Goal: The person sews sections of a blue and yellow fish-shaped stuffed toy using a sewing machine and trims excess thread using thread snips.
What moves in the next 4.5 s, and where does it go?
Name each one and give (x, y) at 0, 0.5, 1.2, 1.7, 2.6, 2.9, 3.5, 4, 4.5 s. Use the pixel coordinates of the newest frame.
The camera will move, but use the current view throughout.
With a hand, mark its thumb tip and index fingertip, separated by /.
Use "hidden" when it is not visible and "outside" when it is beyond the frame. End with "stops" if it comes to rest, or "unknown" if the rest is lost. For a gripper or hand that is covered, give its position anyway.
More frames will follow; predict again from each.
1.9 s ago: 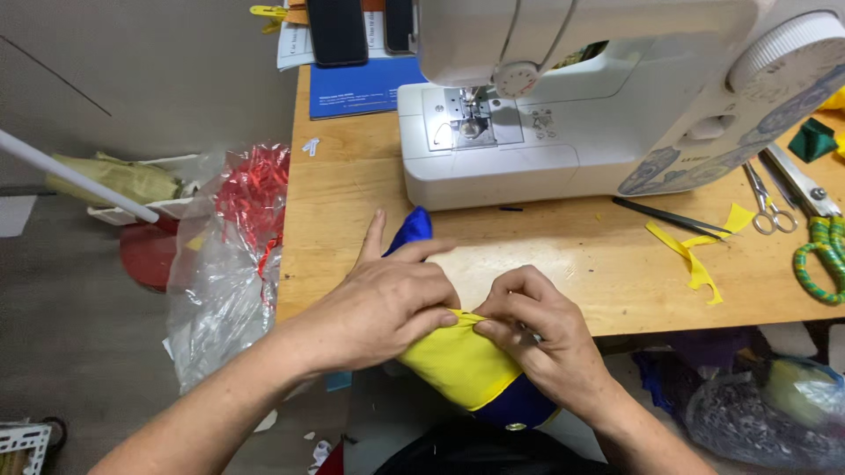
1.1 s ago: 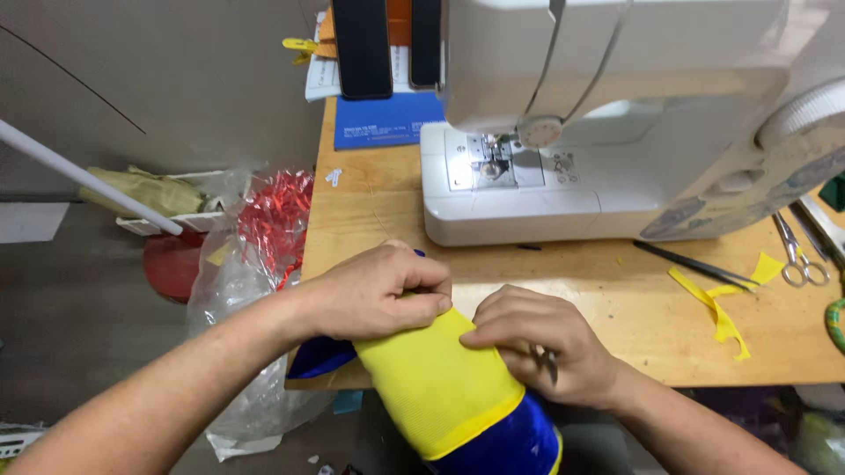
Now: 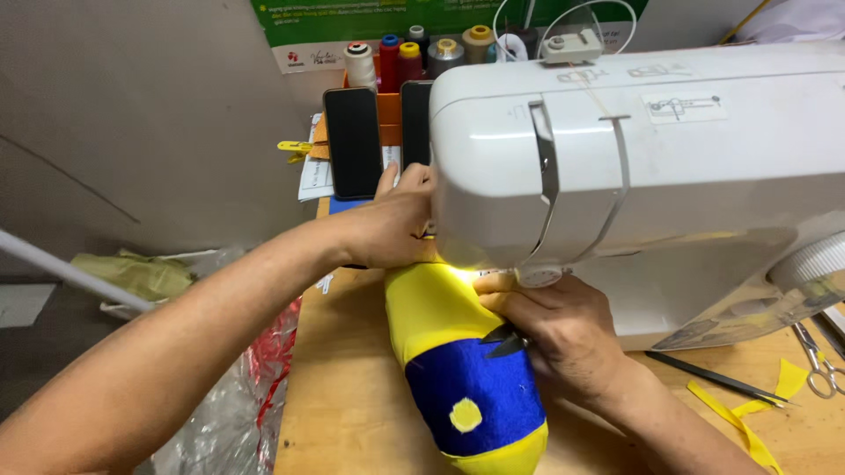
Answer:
blue and yellow stuffed fish toy: (442, 327) (455, 308) (458, 304) (463, 305) (470, 307) (468, 308) (467, 304) (464, 305) (453, 297)
metal thread snips: (515, 340) (526, 325) (524, 330) (533, 323) (533, 339) (533, 345) (571, 309) (605, 277) hidden
left hand: (453, 252)/(461, 241) (459, 240)/(487, 233) (448, 244)/(469, 235) (444, 244)/(465, 231) (532, 401)/(540, 320) (484, 352)/(481, 322) (464, 325)/(487, 310) (456, 331)/(485, 320) (443, 330)/(466, 322)
right hand: (486, 313)/(477, 304) (509, 301)/(498, 281) (530, 307)/(497, 290) (530, 297)/(504, 287) (521, 318)/(504, 304) (531, 324)/(502, 300) (580, 290)/(571, 303) (592, 224)/(593, 236) (580, 241)/(594, 235)

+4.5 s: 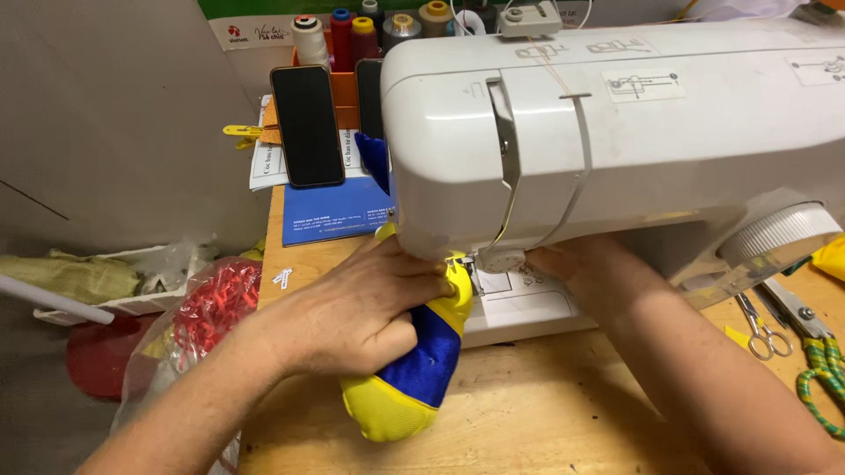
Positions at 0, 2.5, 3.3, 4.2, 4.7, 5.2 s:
blue and yellow stuffed fish toy: (416, 293) (405, 283) (409, 304) (412, 305) (419, 308) (425, 309)
left hand: (406, 329)/(430, 318) (452, 388)/(456, 302) (451, 375)/(429, 318) (456, 356)/(440, 300) (457, 355)/(448, 300) (465, 362)/(451, 304)

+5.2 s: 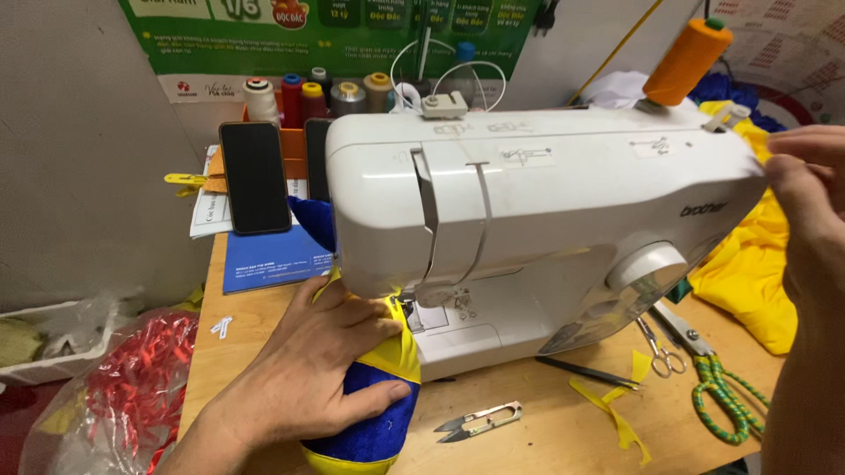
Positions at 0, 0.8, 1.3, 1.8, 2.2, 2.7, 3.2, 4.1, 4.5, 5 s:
left hand: (408, 394)/(394, 340) (406, 388)/(390, 339) (404, 388)/(392, 336) (407, 389)/(394, 336) (409, 389)/(395, 341) (399, 376)/(383, 339) (378, 362)/(376, 329) (373, 352)/(371, 330) (376, 353)/(374, 329) (374, 349)/(375, 325)

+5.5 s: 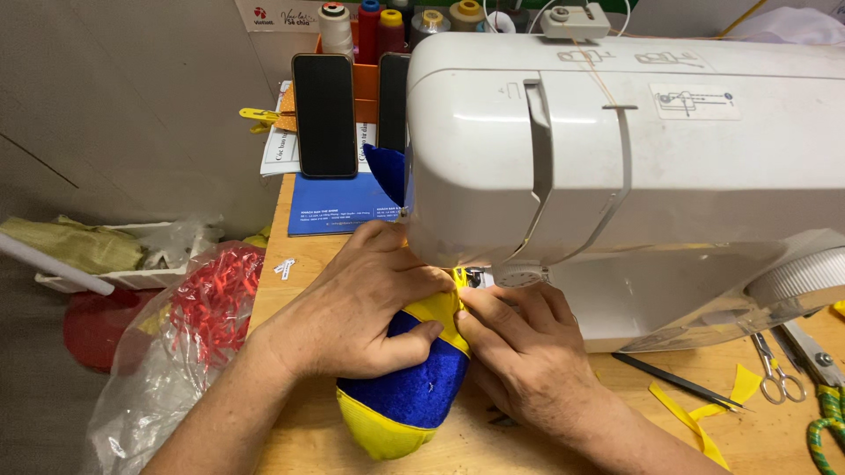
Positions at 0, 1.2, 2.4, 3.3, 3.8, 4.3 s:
left hand: (432, 329)/(442, 299) (432, 324)/(442, 295) (445, 393)/(442, 340) (448, 372)/(436, 317) (442, 378)/(439, 326) (450, 383)/(450, 324)
right hand: (469, 340)/(463, 318) (464, 342)/(461, 314) (469, 347)/(458, 330) (465, 344)/(462, 323) (501, 381)/(484, 351) outside

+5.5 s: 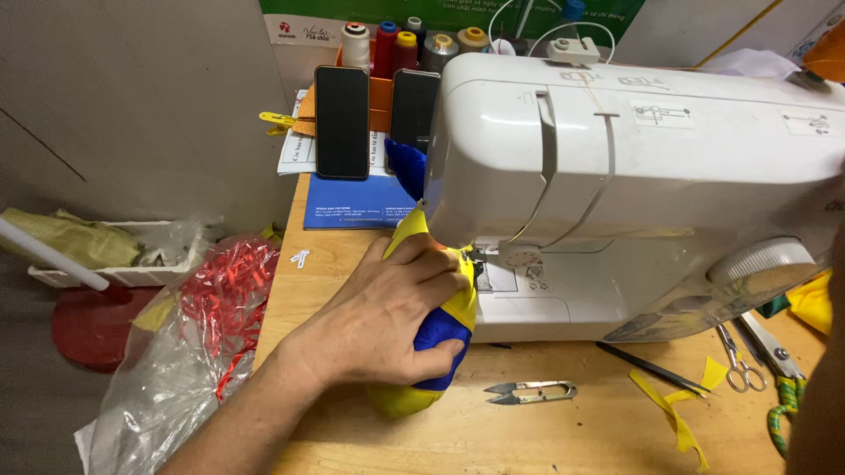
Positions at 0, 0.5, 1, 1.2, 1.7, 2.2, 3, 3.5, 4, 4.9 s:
blue and yellow stuffed fish toy: (425, 288) (433, 291) (446, 287) (450, 287) (443, 289) (436, 300) (432, 298) (432, 294) (429, 285) (434, 284)
left hand: (457, 349)/(459, 296) (445, 292)/(474, 273) (456, 302)/(464, 284) (468, 291)/(463, 288) (446, 265)/(467, 274) (448, 269)/(464, 281) (440, 262)/(460, 273) (439, 257)/(457, 269) (433, 247)/(427, 260) (437, 290)/(443, 286)

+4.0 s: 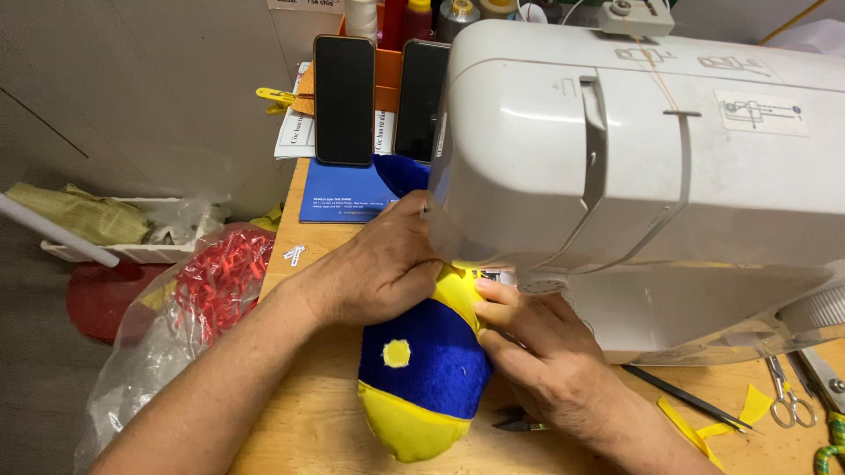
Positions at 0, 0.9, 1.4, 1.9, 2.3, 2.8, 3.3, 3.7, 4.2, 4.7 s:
blue and yellow stuffed fish toy: (428, 303) (432, 306) (428, 300) (432, 292) (430, 284) (431, 271) (422, 270) (413, 268) (411, 268) (407, 265)
left hand: (434, 259)/(426, 274) (434, 316)/(442, 310) (424, 307)/(467, 300) (429, 294)/(457, 290) (430, 279)/(440, 290) (424, 259)/(437, 276) (412, 255)/(403, 271) (405, 263)/(423, 266) (394, 274)/(432, 268) (394, 269)/(425, 264)
right hand: (499, 343)/(484, 339) (503, 339)/(486, 334) (500, 332)/(484, 332) (494, 328)/(477, 323) (487, 330)/(478, 314) (489, 328)/(481, 297) (542, 306)/(542, 290) (562, 274)/(549, 255) (563, 240)/(559, 272) (557, 236)/(554, 257)

